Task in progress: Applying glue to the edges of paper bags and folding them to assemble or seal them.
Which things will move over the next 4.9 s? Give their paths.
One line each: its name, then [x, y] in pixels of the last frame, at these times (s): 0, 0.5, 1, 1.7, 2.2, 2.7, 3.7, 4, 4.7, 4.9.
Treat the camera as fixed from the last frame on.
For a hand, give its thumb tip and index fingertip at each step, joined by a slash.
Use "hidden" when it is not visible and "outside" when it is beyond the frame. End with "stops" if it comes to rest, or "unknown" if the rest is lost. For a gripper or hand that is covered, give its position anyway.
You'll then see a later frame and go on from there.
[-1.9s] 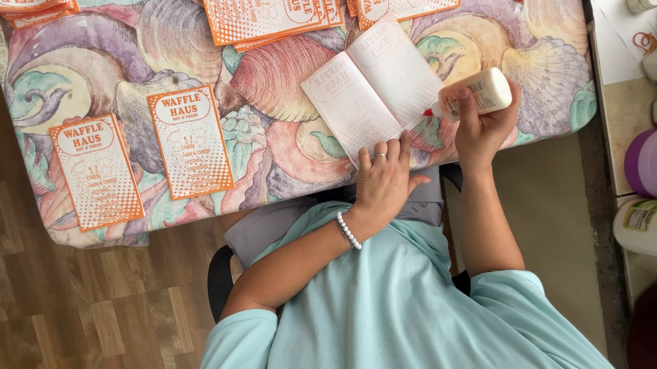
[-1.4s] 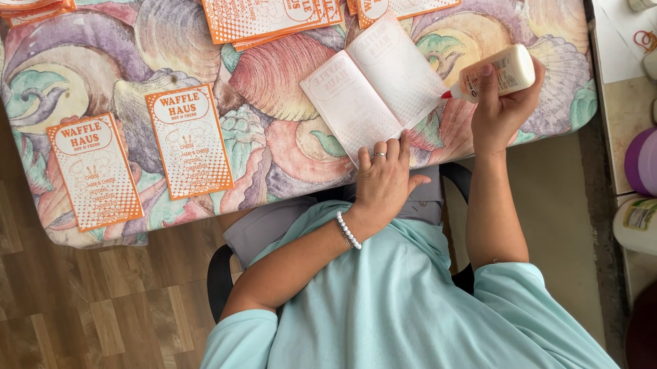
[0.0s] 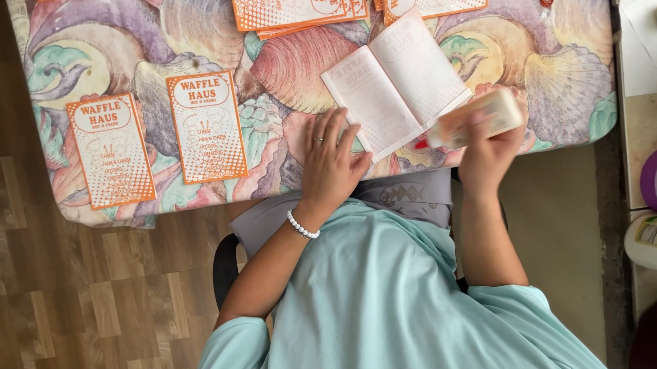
white glue bottle with red tip: [476, 120] [409, 135] [402, 133] [393, 119] [382, 103] [370, 87] [330, 31] [389, 0] [540, 76] [547, 74]
orange and white Waffle Haus paper bag: [396, 86] [394, 85] [394, 85] [394, 85] [394, 85] [394, 85] [394, 85] [394, 85] [401, 90] [375, 67]
left hand: [369, 155]/[359, 129] [371, 168]/[328, 112] [373, 168]/[342, 112] [374, 165]/[351, 118] [374, 165]/[343, 114] [372, 164]/[336, 111] [372, 164]/[337, 113] [373, 165]/[337, 115] [389, 61]/outside [349, 59]/[331, 5]
right hand: [480, 112]/[495, 106] [395, 138]/[420, 115] [387, 137]/[411, 112] [379, 123]/[403, 99] [368, 107]/[392, 84] [356, 92]/[377, 67] [315, 36]/[336, 11] outside [529, 84]/[569, 73] [534, 78]/[556, 67]

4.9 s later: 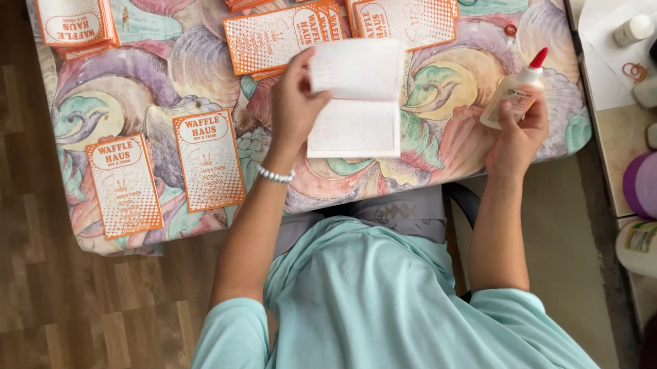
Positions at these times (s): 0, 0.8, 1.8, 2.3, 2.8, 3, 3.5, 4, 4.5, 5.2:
orange and white Waffle Haus paper bag: [355, 99] [350, 129] [346, 127] [345, 127] [348, 127] [347, 127] [363, 138] [352, 165] [355, 176] [357, 186]
left hand: [332, 93]/[312, 50] [294, 143]/[324, 135] [334, 173]/[337, 169] [333, 173]/[337, 169] [357, 139]/[360, 126] [374, 118]/[353, 66] [378, 122]/[368, 110] [348, 162]/[331, 142] [338, 166]/[329, 160] [330, 182]/[325, 176]
right hand: [503, 100]/[522, 90] [475, 120]/[551, 91] [372, 154]/[365, 156] [394, 141]/[388, 140] [406, 142]/[394, 137] [418, 134]/[401, 124] [409, 136]/[439, 95] [381, 149]/[388, 141] [389, 156]/[394, 155] [390, 170]/[395, 172]

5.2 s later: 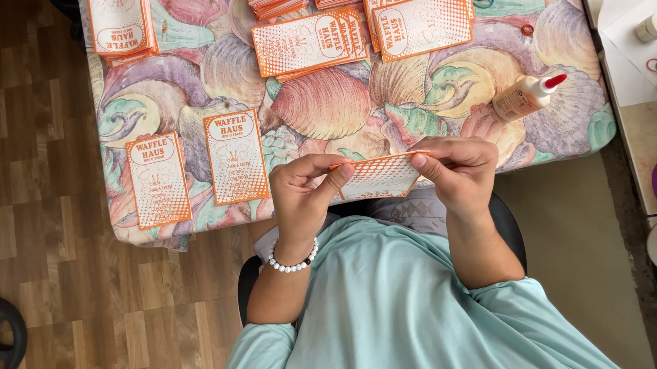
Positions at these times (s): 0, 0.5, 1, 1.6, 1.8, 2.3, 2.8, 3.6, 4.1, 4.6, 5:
orange and white Waffle Haus paper bag: [378, 175] [384, 177] [390, 174] [390, 178] [389, 178] [397, 169] [407, 176] [393, 180] [397, 176] [372, 119] [366, 135]
left hand: [353, 167]/[349, 162] [358, 170]/[353, 167] [393, 185]/[365, 139] [385, 169]/[350, 119] [383, 168]/[349, 120] [361, 156]/[357, 131] [383, 165]/[372, 124] [351, 164]/[343, 138] [334, 168]/[320, 141] [319, 115]/[317, 109] [342, 165]/[342, 165]
right hand: [410, 158]/[416, 161] [415, 162]/[418, 161] [410, 171]/[444, 117] [420, 164]/[462, 105] [420, 162]/[462, 103] [410, 164]/[414, 131] [412, 179]/[415, 135] [416, 168]/[423, 168] [447, 155]/[461, 152] [413, 97]/[420, 90] [417, 136]/[412, 136]

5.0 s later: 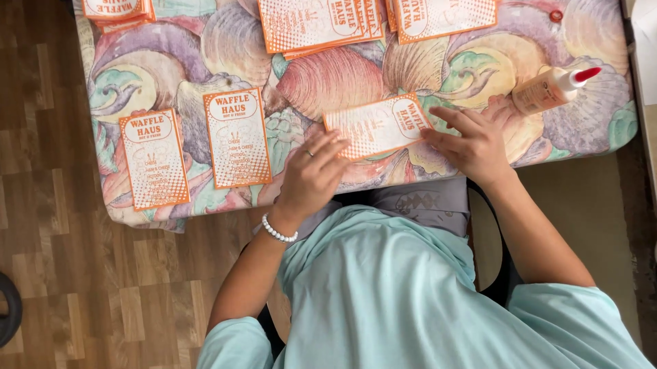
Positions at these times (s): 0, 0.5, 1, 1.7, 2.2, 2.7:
left hand: [350, 159]/[350, 158] [357, 161]/[352, 160] [353, 161]/[354, 140] [348, 161]/[351, 119] stops
right hand: [430, 131]/[425, 131] [429, 140]/[426, 140] [382, 154]/[379, 154] [383, 152]/[379, 153] [361, 127]/[359, 105] [417, 114]/[424, 97]

